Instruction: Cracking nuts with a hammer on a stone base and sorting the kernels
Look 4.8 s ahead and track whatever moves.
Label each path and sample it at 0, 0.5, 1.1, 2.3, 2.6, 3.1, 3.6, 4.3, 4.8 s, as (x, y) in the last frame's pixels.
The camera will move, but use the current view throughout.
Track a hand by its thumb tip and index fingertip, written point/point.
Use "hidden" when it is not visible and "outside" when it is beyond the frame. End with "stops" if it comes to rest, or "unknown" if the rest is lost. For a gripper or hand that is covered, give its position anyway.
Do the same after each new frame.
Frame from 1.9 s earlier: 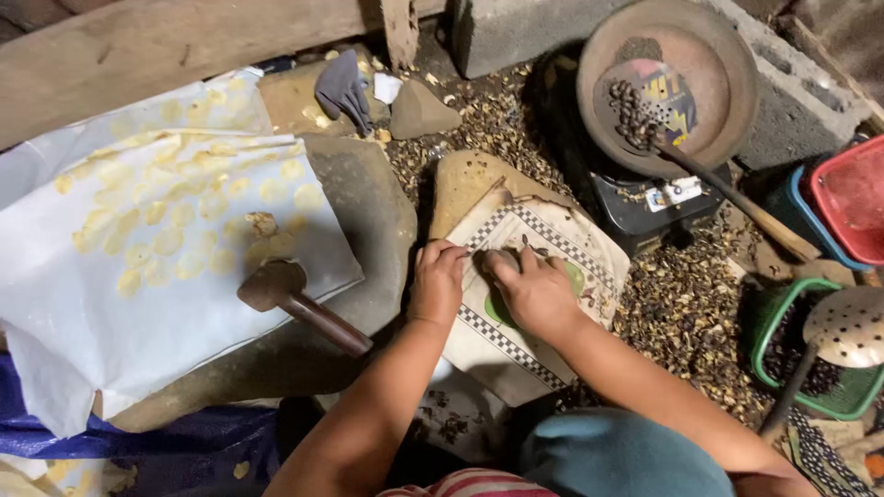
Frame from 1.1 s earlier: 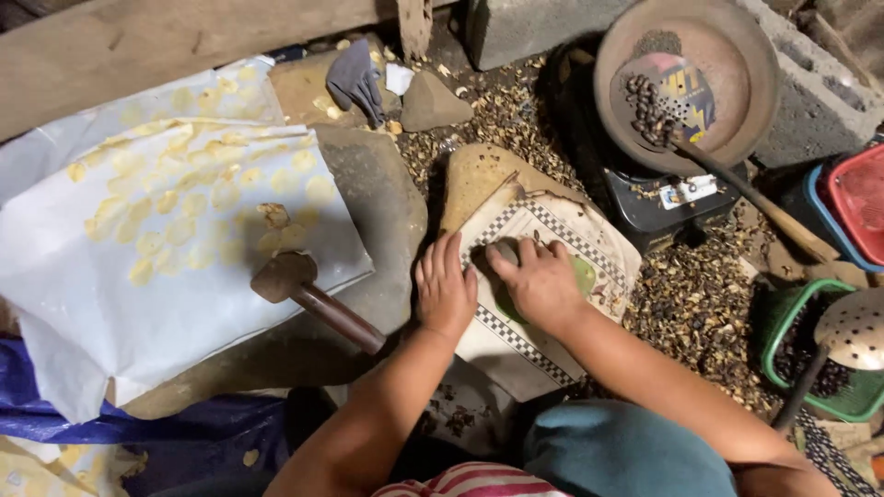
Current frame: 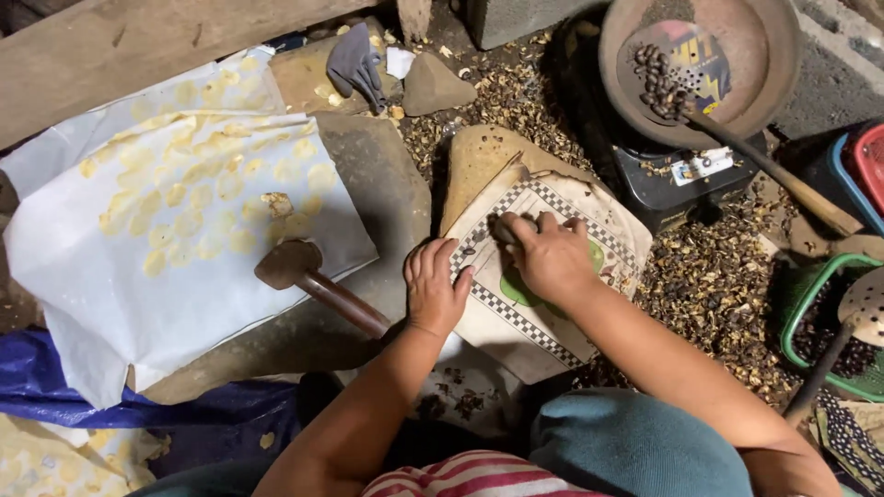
round grey stone: (511, 229) (480, 247) (510, 257) (505, 207) (511, 203) stops
left hand: (475, 272)/(457, 240) (467, 270)/(452, 236) (468, 254)/(476, 242) (480, 284)/(458, 240) (476, 279)/(456, 239) (473, 259)/(475, 244) (474, 259)/(476, 258) (513, 265)/(513, 262) (477, 255)/(489, 264)
right hand: (511, 252)/(507, 220) (487, 264)/(494, 239) (518, 278)/(517, 245) (539, 230)/(520, 204) (574, 260)/(574, 255) (551, 292)/(554, 287) (514, 251)/(519, 251) (546, 280)/(550, 271) (592, 255)/(582, 253)

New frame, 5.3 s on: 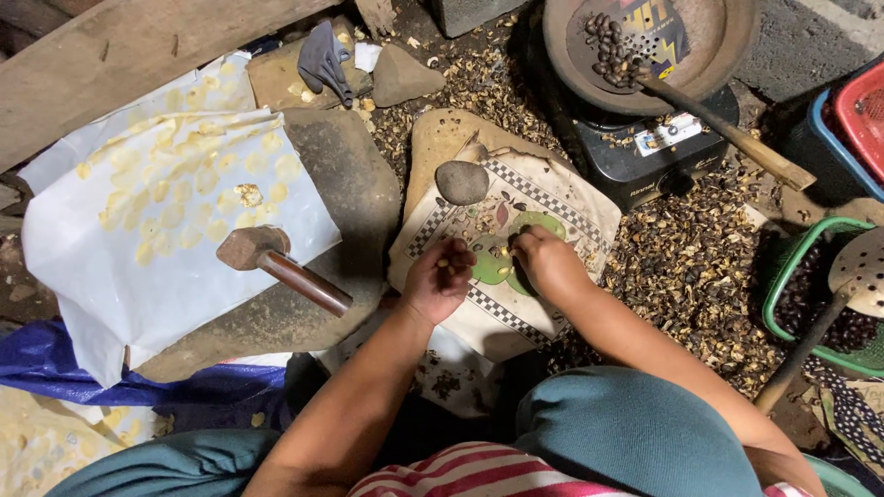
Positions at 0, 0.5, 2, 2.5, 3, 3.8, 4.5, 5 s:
hammer with brown handle: (278, 265) (278, 265) (282, 218) (316, 216) (136, 171) (190, 195) (205, 193) (100, 183)
left hand: (446, 238)/(460, 247) (466, 250)/(475, 260) (236, 222)/(246, 223) (250, 238)/(247, 233) (257, 219)/(249, 220) (225, 233)/(208, 213) (205, 250)/(193, 239) (232, 219)/(205, 198)
right hand: (517, 253)/(520, 247) (536, 239)/(531, 243) (295, 233)/(321, 211) (329, 237)/(364, 227) (210, 190)/(224, 226) (228, 211)/(252, 200) (239, 211)/(266, 190) (164, 205)/(185, 183)

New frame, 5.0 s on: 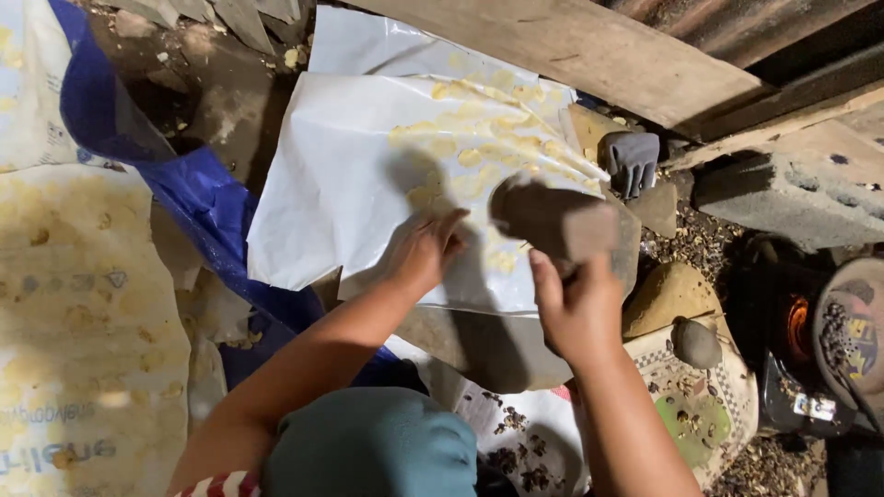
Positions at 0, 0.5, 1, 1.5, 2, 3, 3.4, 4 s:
hammer with brown handle: (559, 235) (483, 236) (498, 235) (451, 246) (455, 217) (420, 231) (452, 271) (431, 261)
left hand: (463, 247)/(463, 213) (414, 261)/(423, 243) (429, 255)/(420, 247) (391, 252)/(397, 239) (402, 233)/(388, 200) (371, 241)/(377, 211) (364, 248)/(376, 218) (280, 260)/(311, 227)
right hand: (531, 259)/(562, 259) (474, 264)/(501, 253) (478, 263)/(507, 259) (443, 269)/(470, 261) (432, 241)/(449, 264) (416, 255)/(440, 248) (455, 299)/(476, 290) (639, 415)/(635, 397)

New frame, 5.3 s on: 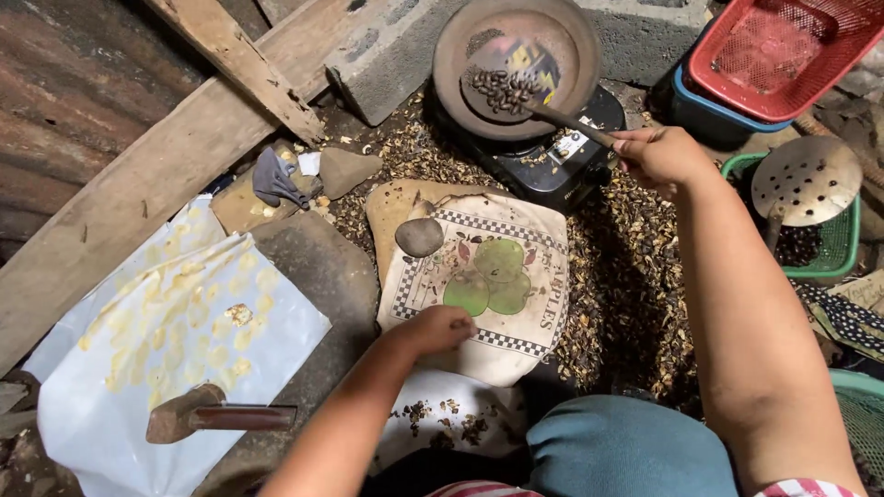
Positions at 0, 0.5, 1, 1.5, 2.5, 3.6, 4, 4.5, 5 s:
skimmer with colourful printed head and wooden handle: (539, 109) (537, 108) (530, 105) (546, 122) (538, 120) (538, 120) (538, 120) (524, 105) (556, 25)
plain perforated metal skimmer: (793, 197) (793, 197) (793, 197) (793, 197) (769, 223) (760, 254) (761, 251) (732, 154) (613, 36)
left hand: (473, 337)/(472, 335) (441, 288)/(425, 260) (450, 292)/(432, 269) (448, 293)/(432, 273) (450, 294)/(439, 275) (448, 291)/(438, 270) (493, 247)/(491, 249) (553, 157)/(560, 158) (517, 140)/(532, 148)
right hand: (624, 145)/(615, 136) (614, 152)/(606, 144) (607, 150)/(602, 140) (623, 161)/(617, 152) (706, 324)/(720, 326) (766, 341)/(772, 329) (775, 352)/(770, 331) (794, 269)/(774, 250) (641, 130)/(645, 106)

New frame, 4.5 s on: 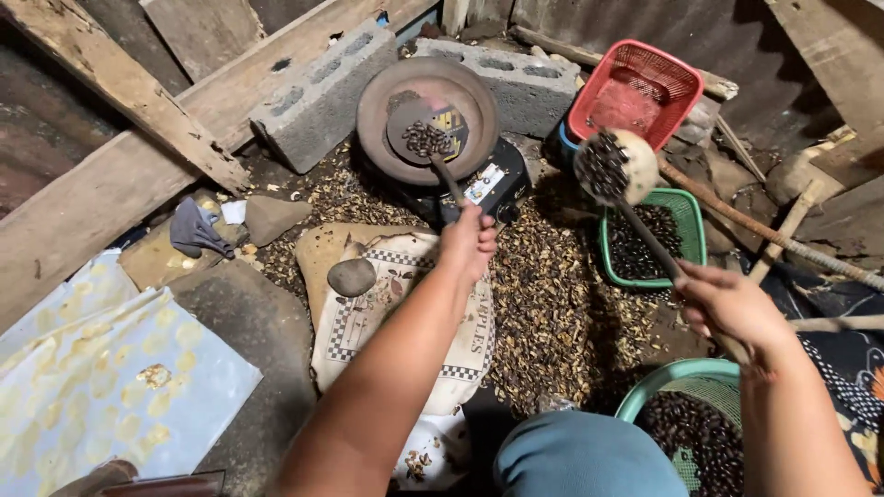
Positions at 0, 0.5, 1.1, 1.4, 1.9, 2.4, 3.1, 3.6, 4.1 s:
round grey stone: (351, 276) (351, 276) (351, 276) (351, 276) (351, 276) (351, 276) (369, 278) (372, 275) (476, 346)
skimmer with colourful printed head and wooden handle: (438, 163) (452, 101) (413, 112) (410, 114) (414, 135) (446, 161) (446, 160) (451, 146) (444, 134)
plain perforated metal skimmer: (622, 191) (510, 95) (456, 136) (468, 107) (480, 102) (674, 242) (683, 234) stops
left hand: (473, 206)/(480, 205) (433, 201)/(449, 204) (387, 203)/(409, 207) (381, 206)/(406, 212) (387, 216)/(408, 222) (443, 227)/(459, 232) (397, 302)/(387, 268) (376, 291)/(392, 272) (471, 358)/(488, 339)
right hand: (685, 286)/(668, 270) (546, 174)/(546, 152) (504, 175)/(504, 167) (520, 196)/(515, 158) (522, 190)/(521, 159) (619, 313)/(640, 311) (480, 213)/(483, 202) (515, 199)/(513, 187) (472, 148)/(476, 143)

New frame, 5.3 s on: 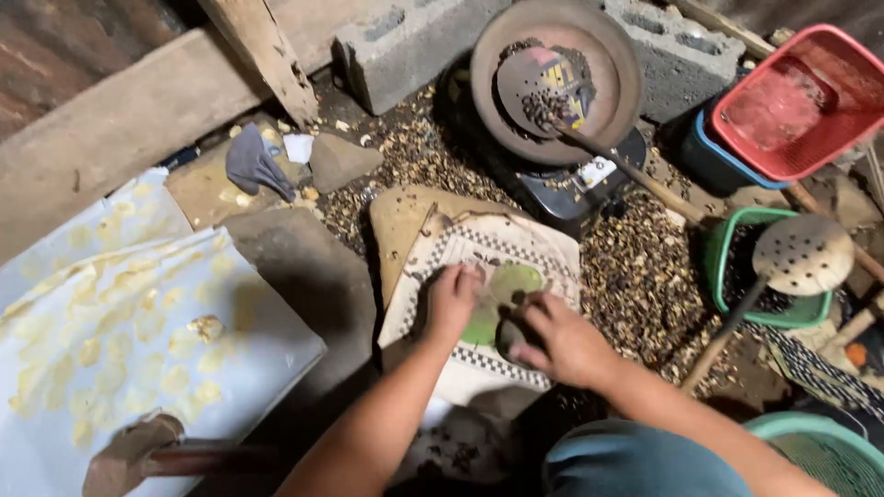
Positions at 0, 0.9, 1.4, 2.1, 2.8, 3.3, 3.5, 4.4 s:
round grey stone: (515, 335) (510, 299) (500, 313) (505, 295) (512, 288) (501, 281) (492, 280) (487, 283)
left hand: (472, 272)/(473, 277) (478, 303)/(480, 291) (480, 306)/(477, 297) (466, 308)/(465, 297) (467, 309)/(463, 292) (458, 302)/(457, 289) stops
right hand: (517, 351)/(518, 313) (512, 315)/(516, 282) (507, 332)/(506, 298) (506, 309)/(512, 280) (517, 305)/(517, 270) (503, 293)/(509, 267) (497, 291)/(500, 266) (500, 296)/(481, 272)

